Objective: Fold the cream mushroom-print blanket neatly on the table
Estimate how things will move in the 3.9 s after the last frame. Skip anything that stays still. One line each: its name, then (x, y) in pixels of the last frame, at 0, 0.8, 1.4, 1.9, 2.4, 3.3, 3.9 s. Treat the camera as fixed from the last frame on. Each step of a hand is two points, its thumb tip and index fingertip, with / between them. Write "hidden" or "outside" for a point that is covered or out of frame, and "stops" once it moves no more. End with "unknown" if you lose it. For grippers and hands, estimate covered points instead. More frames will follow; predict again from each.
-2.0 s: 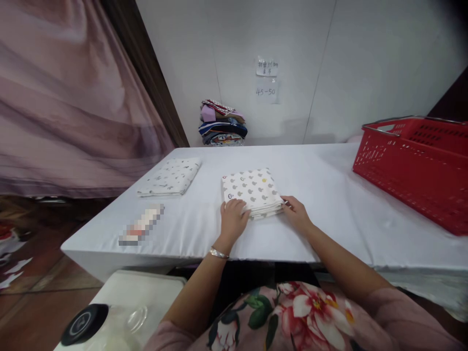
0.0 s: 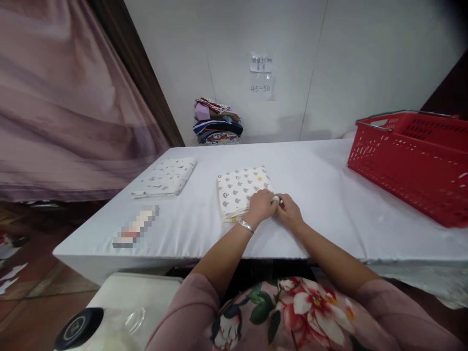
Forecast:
left hand: (275, 200)/(274, 202) (229, 218)/(229, 210) (222, 215)/(220, 212) (226, 211)/(222, 217) (223, 209)/(222, 214) (233, 213)/(234, 211) (241, 207)/(243, 212)

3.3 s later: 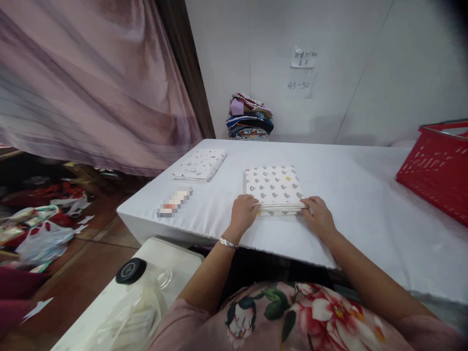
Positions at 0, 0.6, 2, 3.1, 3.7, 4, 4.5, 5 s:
left hand: (259, 206)/(260, 204) (267, 202)/(268, 207) (270, 206)/(274, 205) (278, 204)/(279, 207) stops
right hand: (305, 209)/(300, 201) (297, 205)/(293, 203) (295, 204)/(291, 204) (289, 206)/(286, 202) (291, 207)/(287, 204) (291, 205)/(287, 205) (292, 208)/(287, 207) (292, 203)/(289, 207)

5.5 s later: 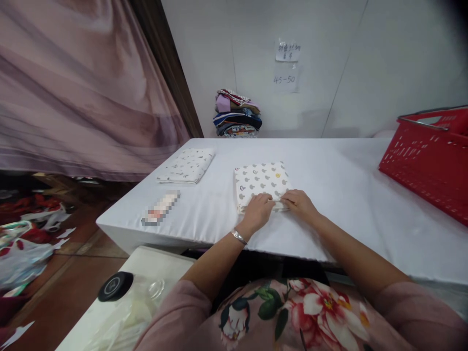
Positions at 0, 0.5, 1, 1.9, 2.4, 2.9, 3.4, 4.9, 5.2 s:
cream mushroom-print blanket: (261, 184) (261, 184) (262, 184) (262, 187) (260, 186) (263, 187) (263, 185) (266, 190) (266, 193)
left hand: (270, 205)/(273, 206) (279, 202)/(278, 204) (279, 201)/(278, 204) (244, 212)/(248, 208) (260, 196)/(254, 187) (257, 192)/(253, 185) (254, 192)/(251, 183) (257, 176)/(249, 168) (256, 175)/(247, 168)
right hand: (282, 199)/(280, 202) (282, 199)/(279, 203) (284, 203)/(280, 202) (286, 207)/(280, 207) (265, 187)/(262, 178) (280, 178)/(280, 174) (287, 177)/(285, 180) (276, 165)/(276, 157) (268, 175)/(271, 167)

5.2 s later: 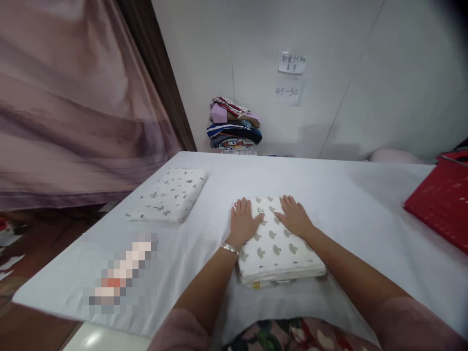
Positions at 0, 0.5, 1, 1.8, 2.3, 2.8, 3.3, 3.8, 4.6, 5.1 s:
cream mushroom-print blanket: (275, 239) (275, 236) (281, 235) (295, 232) (291, 232) (290, 233) (286, 232) (288, 232) (295, 233) (296, 234)
left hand: (262, 215)/(249, 202) (251, 214)/(241, 204) (261, 245)/(250, 233) (245, 218)/(245, 216) (244, 219)/(245, 223) (245, 218)/(249, 219) (257, 226)/(257, 233) (255, 226)/(255, 226) (253, 216)/(251, 223) (256, 216)/(251, 220)
right hand: (277, 214)/(279, 200) (283, 213)/(285, 201) (312, 235)/(316, 213) (271, 244)/(266, 225) (273, 234)/(265, 223) (270, 226)/(263, 212) (270, 224)/(263, 214) (272, 225)/(265, 209) (292, 192)/(293, 190) (287, 192)/(291, 192)

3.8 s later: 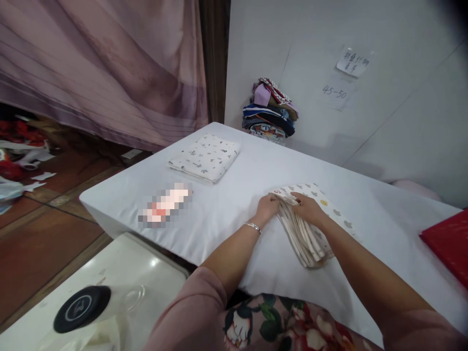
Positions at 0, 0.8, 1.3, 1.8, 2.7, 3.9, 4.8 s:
left hand: (279, 204)/(280, 204) (278, 195)/(277, 201) (282, 196)/(278, 198) (282, 192)/(275, 197) (281, 196)/(281, 197) (290, 216)/(292, 210) (297, 222)/(296, 216)
right hand: (295, 207)/(290, 193) (316, 188)/(317, 186) (311, 186)/(313, 188) (308, 180)/(312, 188) (304, 181)/(308, 187) (322, 201)/(327, 201) (320, 202)/(325, 205)

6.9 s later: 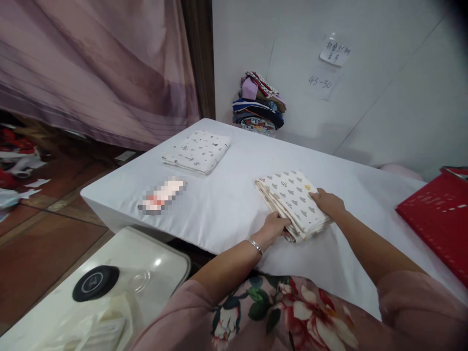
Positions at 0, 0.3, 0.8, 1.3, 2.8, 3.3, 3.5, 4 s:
left hand: (294, 222)/(291, 217) (294, 223)/(291, 218) (289, 218)/(291, 218) (296, 225)/(297, 219) (262, 187)/(263, 188) (259, 189)/(261, 189) (263, 190)/(264, 191) (257, 187)/(256, 186)
right hand: (311, 193)/(316, 192) (305, 196)/(307, 185) (287, 206)/(284, 196) (284, 206)/(278, 194) (287, 202)/(277, 195) stops

